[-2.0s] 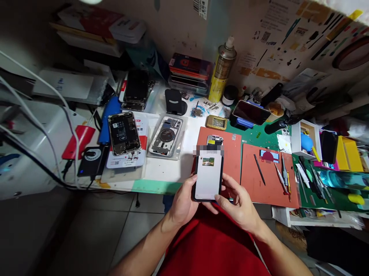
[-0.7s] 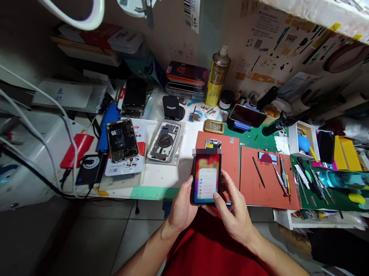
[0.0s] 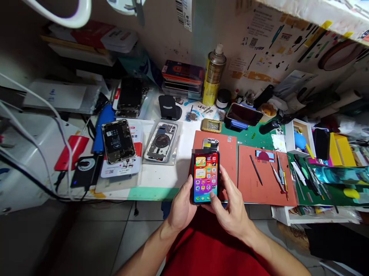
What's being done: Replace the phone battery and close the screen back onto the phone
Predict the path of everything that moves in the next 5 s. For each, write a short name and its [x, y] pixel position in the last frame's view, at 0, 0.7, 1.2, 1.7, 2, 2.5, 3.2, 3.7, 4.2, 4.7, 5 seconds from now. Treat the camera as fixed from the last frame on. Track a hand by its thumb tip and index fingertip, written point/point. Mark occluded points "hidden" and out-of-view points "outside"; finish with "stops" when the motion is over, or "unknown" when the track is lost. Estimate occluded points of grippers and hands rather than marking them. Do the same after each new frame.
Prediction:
black smartphone: [205, 178] [279, 161] [319, 126] [308, 125] stops
replacement phone screen: [210, 145] [210, 145] [210, 145] [210, 145] [210, 145] [210, 151] [209, 157] [205, 174] [207, 180] [209, 179] [207, 182]
protective film with yellow tab: hidden hidden [208, 155] [208, 155] [208, 155] [209, 156] [208, 161] [203, 179] [205, 182] stops
right hand: [213, 193]/[221, 166] [264, 173]/[290, 154] [314, 128]/[321, 126] [311, 123]/[312, 126] [282, 142]/[276, 148] [224, 160]/[224, 156] [218, 162]/[212, 163] [223, 156]/[218, 159] [211, 167]/[206, 164] [210, 167]/[208, 167] [212, 167]/[206, 168]

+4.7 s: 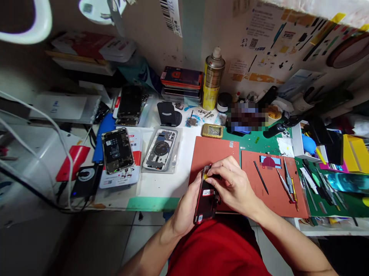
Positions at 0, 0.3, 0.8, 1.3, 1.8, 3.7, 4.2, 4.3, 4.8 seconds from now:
replacement phone screen: [206, 195] [205, 197] [205, 192] [203, 184] hidden hidden hidden hidden [193, 180]
protective film with yellow tab: [206, 192] [205, 192] [206, 182] [205, 181] [207, 175] [326, 124] [305, 139] [304, 136] hidden
left hand: [202, 174]/[216, 166] [201, 174]/[212, 167] [199, 175]/[210, 168] [196, 176]/[209, 165] unknown
right hand: [209, 177]/[207, 178] [211, 178]/[204, 179] [219, 190]/[209, 185] [216, 197]/[205, 187] [219, 186]/[209, 186] [346, 123]/[341, 126] [323, 127]/[319, 130] [323, 122]/[320, 125] [264, 152]/[258, 161]

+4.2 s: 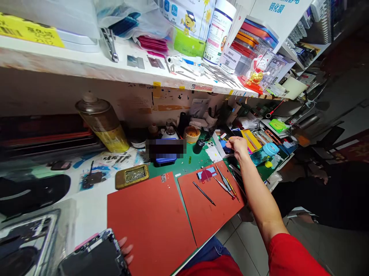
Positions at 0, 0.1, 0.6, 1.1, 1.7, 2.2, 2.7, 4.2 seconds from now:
replacement phone screen: hidden hidden [119, 268] [119, 264] outside [93, 272] [72, 269] [71, 261]
right hand: [228, 133]/[229, 134] [227, 130]/[227, 131] [190, 177]/[192, 186] [128, 274]/outside [120, 232]/[113, 234] outside outside outside

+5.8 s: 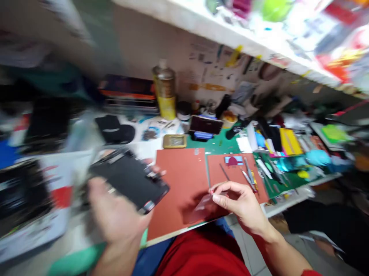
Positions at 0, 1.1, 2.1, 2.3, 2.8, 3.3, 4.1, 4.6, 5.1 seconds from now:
replacement phone screen: [128, 180] [161, 197] [178, 197] [183, 190] [164, 182] [173, 145] [173, 142] stops
opened phone body with dark interior: [20, 196] [20, 196] [20, 196] [20, 196] [21, 186] [20, 183] [155, 205] [176, 216] [179, 215]
black phone battery: [10, 196] [10, 196] [10, 196] [10, 196] hidden hidden [156, 200] [176, 210] [181, 212]
left hand: [90, 171]/[122, 153] [134, 184]/[155, 171] [150, 196]/[162, 188] [92, 207]/[76, 202] [55, 181]/outside [55, 174]/outside [155, 213]/[147, 182] [160, 200]/[174, 190] [174, 207]/[186, 191]

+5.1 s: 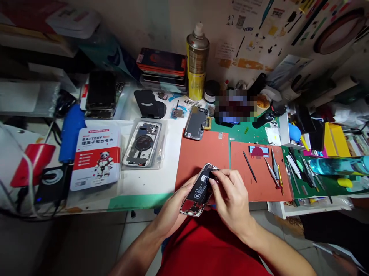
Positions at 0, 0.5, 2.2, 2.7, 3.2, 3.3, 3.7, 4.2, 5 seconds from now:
opened phone body with dark interior: [199, 190] [201, 189] hidden hidden [88, 152] stops
black phone battery: [200, 188] [200, 188] [214, 177] [214, 177] [213, 178] [213, 182] [212, 192] [204, 190] [204, 185]
right hand: [217, 181]/[211, 174] [214, 177]/[208, 173] [229, 194]/[222, 188] [244, 171]/[245, 169] [213, 179]/[218, 169] [212, 181]/[214, 172] [219, 188]/[217, 182] [259, 155]/[255, 155] [253, 155]/[255, 144]

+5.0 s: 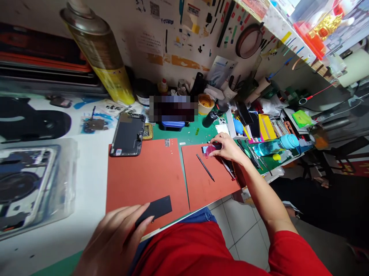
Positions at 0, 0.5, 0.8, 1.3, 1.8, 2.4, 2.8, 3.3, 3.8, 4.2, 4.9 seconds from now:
black phone battery: [155, 210] [155, 209] [154, 209] [159, 209] [163, 208] [163, 208] [163, 208] [163, 208] [163, 208] [163, 208] hidden
blue and pink battery adhesive sheet: [209, 151] [210, 152] [210, 152] [170, 195] [141, 203] [137, 192] [142, 203] [152, 204] [157, 201] [161, 199] [161, 216]
small clear adhesive liner: hidden hidden hidden hidden hidden [188, 246] [218, 153] [225, 125] hidden hidden hidden
left hand: [144, 223]/[148, 208] [143, 231]/[153, 217] [133, 241]/[155, 223] [158, 199]/[165, 189] [141, 193]/[144, 195] [134, 184]/[129, 184] [142, 204]/[136, 198] [157, 211]/[143, 197] [159, 209]/[148, 194] [164, 205]/[158, 194] [173, 211]/[169, 199]
right hand: [209, 155]/[209, 144] [210, 155]/[212, 146] [210, 151]/[211, 145] [173, 199]/[176, 182] [168, 206]/[155, 215] [192, 230]/[195, 227] [220, 150]/[222, 148] [225, 117]/[228, 116] unknown

